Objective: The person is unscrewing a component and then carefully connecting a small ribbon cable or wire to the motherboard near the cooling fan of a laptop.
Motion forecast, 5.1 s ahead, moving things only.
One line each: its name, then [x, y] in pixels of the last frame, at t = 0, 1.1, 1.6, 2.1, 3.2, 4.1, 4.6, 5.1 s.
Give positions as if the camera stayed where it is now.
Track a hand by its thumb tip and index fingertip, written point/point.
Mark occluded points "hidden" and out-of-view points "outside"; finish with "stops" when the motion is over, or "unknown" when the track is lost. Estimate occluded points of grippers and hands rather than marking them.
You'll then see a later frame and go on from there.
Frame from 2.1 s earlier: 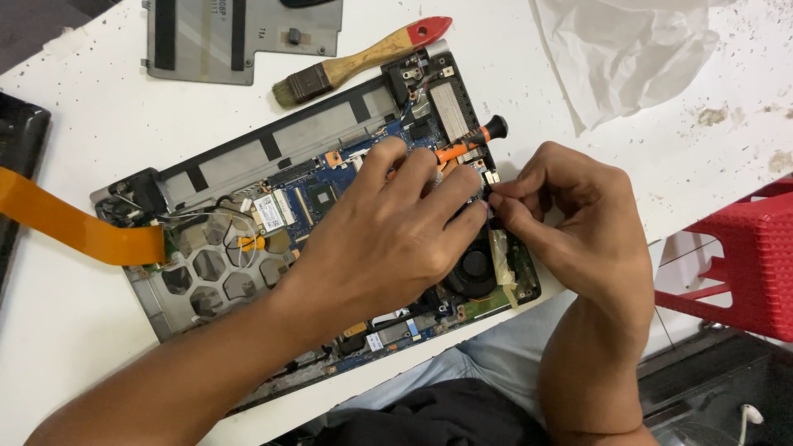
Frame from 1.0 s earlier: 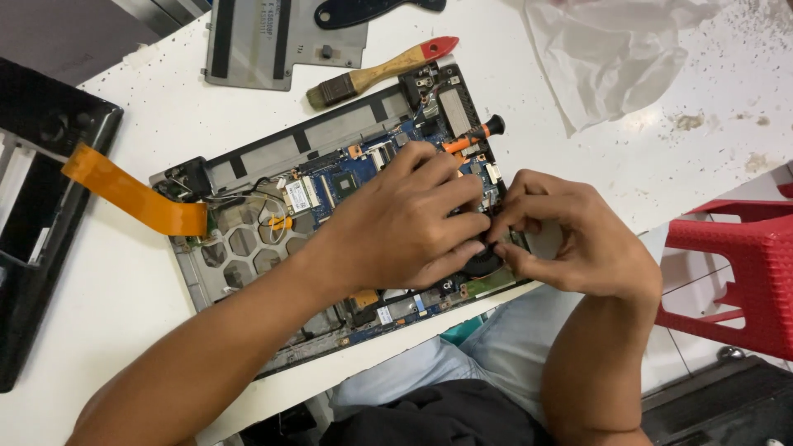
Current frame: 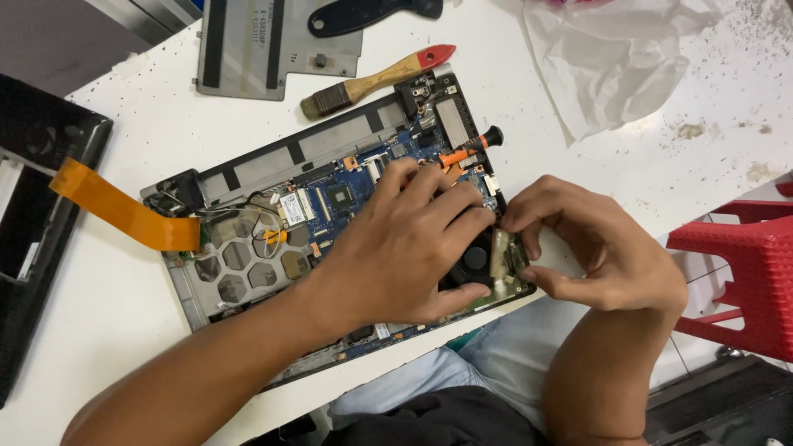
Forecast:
thin wire wrapped in yellowish tape: [499, 254] [499, 251] [498, 263] [498, 264] [505, 266] [506, 266] [512, 265] [505, 264]
left hand: [489, 292]/[484, 216] [491, 260]/[485, 237] [482, 229]/[488, 243] [483, 227]/[496, 237] [493, 228]/[496, 243] [489, 232]/[500, 246] stops
right hand: [522, 269]/[508, 232] [492, 264]/[504, 212] [505, 276]/[503, 228] [508, 261]/[505, 225] [506, 280]/[505, 271] [514, 283]/[512, 291] [522, 274]/[520, 251] [508, 276]/[510, 257]

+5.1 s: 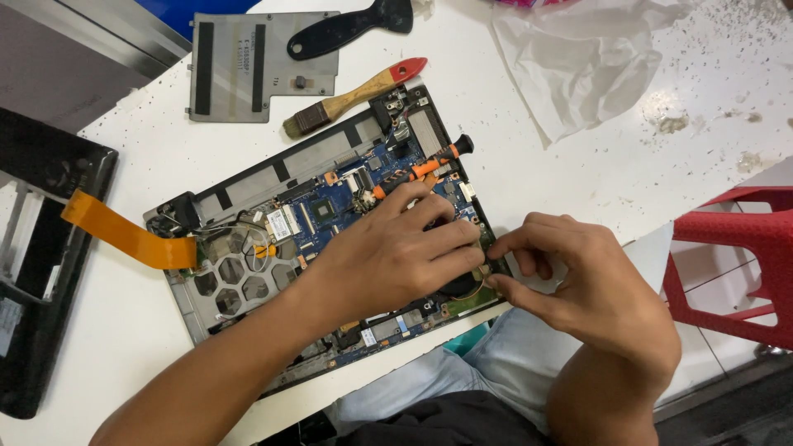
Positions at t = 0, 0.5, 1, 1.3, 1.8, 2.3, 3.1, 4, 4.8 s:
left hand: [461, 237]/[472, 251] [462, 239]/[474, 248] [464, 245]/[476, 253] [464, 246]/[479, 253] [466, 247]/[480, 253] [480, 244]/[480, 253] [475, 256]/[480, 255] [463, 254]/[489, 247] [474, 268]/[478, 255]
right hand: [490, 281]/[491, 263] [487, 255]/[487, 270] [485, 267]/[488, 269] [489, 268]/[487, 270] [489, 267]/[488, 267] [490, 268]/[490, 266] [502, 292]/[498, 273] [488, 290]/[481, 282] [487, 293]/[507, 298]

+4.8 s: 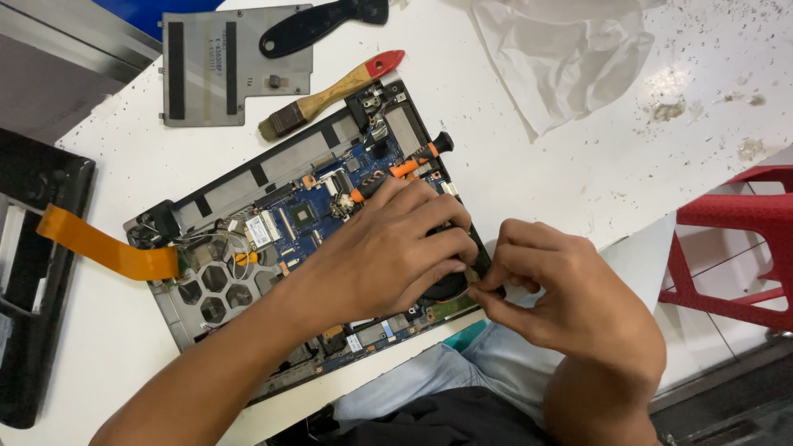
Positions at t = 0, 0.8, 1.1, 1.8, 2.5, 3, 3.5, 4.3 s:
right hand: [476, 293]/[496, 298] [487, 273]/[467, 245] [476, 257]/[458, 231] [466, 239]/[468, 234] [503, 228]/[503, 238] [494, 285]/[482, 265] [474, 289]/[473, 271] [492, 281]/[467, 260]

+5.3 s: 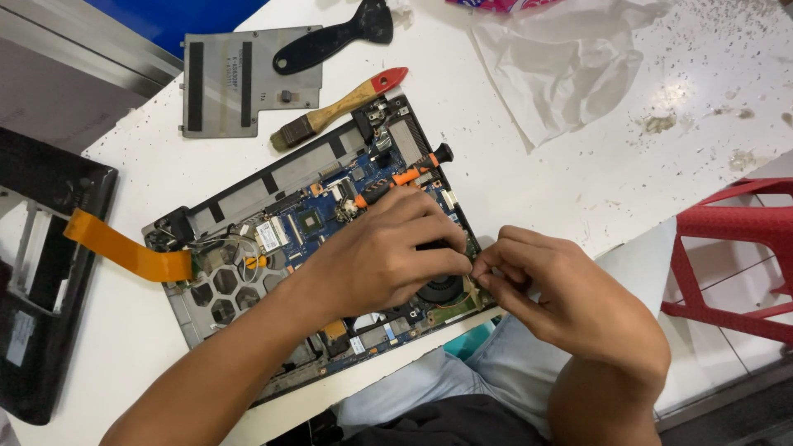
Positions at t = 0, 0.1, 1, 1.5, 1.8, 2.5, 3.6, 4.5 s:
left hand: [452, 258]/[464, 263] [447, 255]/[468, 265] [469, 285]/[463, 265] [465, 286]/[463, 274] [464, 291]/[462, 278] [461, 281]/[456, 265] [470, 269]/[468, 263] [455, 271]/[459, 259]
right hand: [481, 282]/[484, 286] [481, 282]/[484, 284] [475, 282]/[493, 287] [466, 282]/[495, 274] [482, 275]/[490, 280] [479, 275]/[488, 269] [485, 279]/[477, 278] [501, 264]/[508, 270]

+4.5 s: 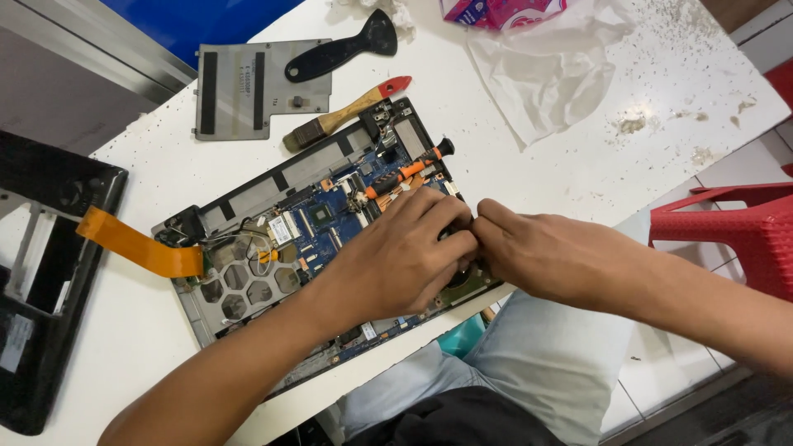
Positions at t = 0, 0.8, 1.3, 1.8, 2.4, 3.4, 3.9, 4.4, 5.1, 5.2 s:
thin wire wrapped in yellowish tape: [478, 263] [475, 265] [475, 265] [476, 259] [477, 260] [480, 262] [483, 262] [464, 247] [469, 254] [470, 254]
left hand: [457, 256]/[460, 245] [461, 255]/[455, 251] [461, 257]/[455, 253] [464, 259]/[460, 255] [464, 260]/[460, 256] [469, 264]/[463, 254] [467, 262]/[456, 252] [445, 243]/[468, 214] [451, 235]/[483, 222] [448, 231]/[482, 225]
right hand: [497, 253]/[503, 259] [486, 261]/[488, 264] [495, 258]/[490, 260] [488, 262]/[485, 243] [492, 274]/[483, 236] [507, 269]/[497, 236] [501, 278]/[500, 246] [494, 243]/[486, 235] [489, 252]/[480, 246] [487, 254]/[480, 249]

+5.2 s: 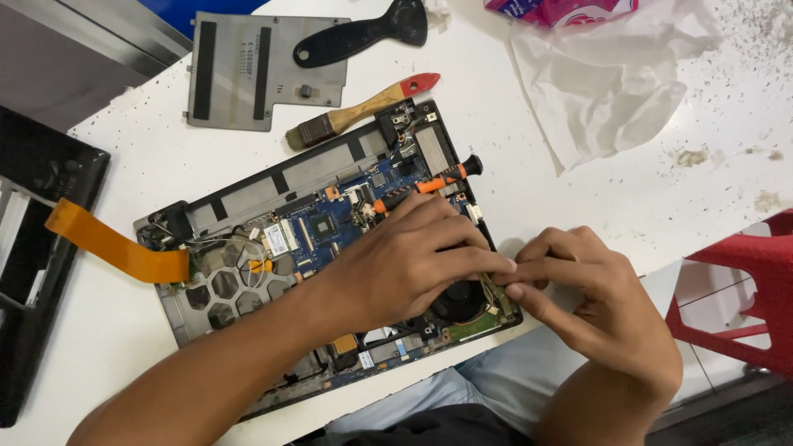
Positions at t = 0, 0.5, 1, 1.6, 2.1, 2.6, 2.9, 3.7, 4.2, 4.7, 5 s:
left hand: [467, 261]/[508, 263] [472, 272]/[506, 256] [472, 273]/[485, 271] [477, 266]/[481, 269] [478, 274]/[487, 268] [470, 275]/[482, 276] [481, 277]/[483, 275] [479, 275]/[495, 258] [486, 275]/[484, 266] [486, 321]/[482, 271] [488, 325]/[486, 267]
right hand: [509, 292]/[501, 284] [500, 297]/[504, 300] [498, 302]/[498, 302] [474, 327]/[510, 314] [488, 298]/[505, 311] [489, 301]/[507, 315] [493, 301]/[503, 307] [527, 266]/[531, 269] [485, 298]/[494, 288] [503, 295]/[499, 288] [516, 295]/[500, 293]

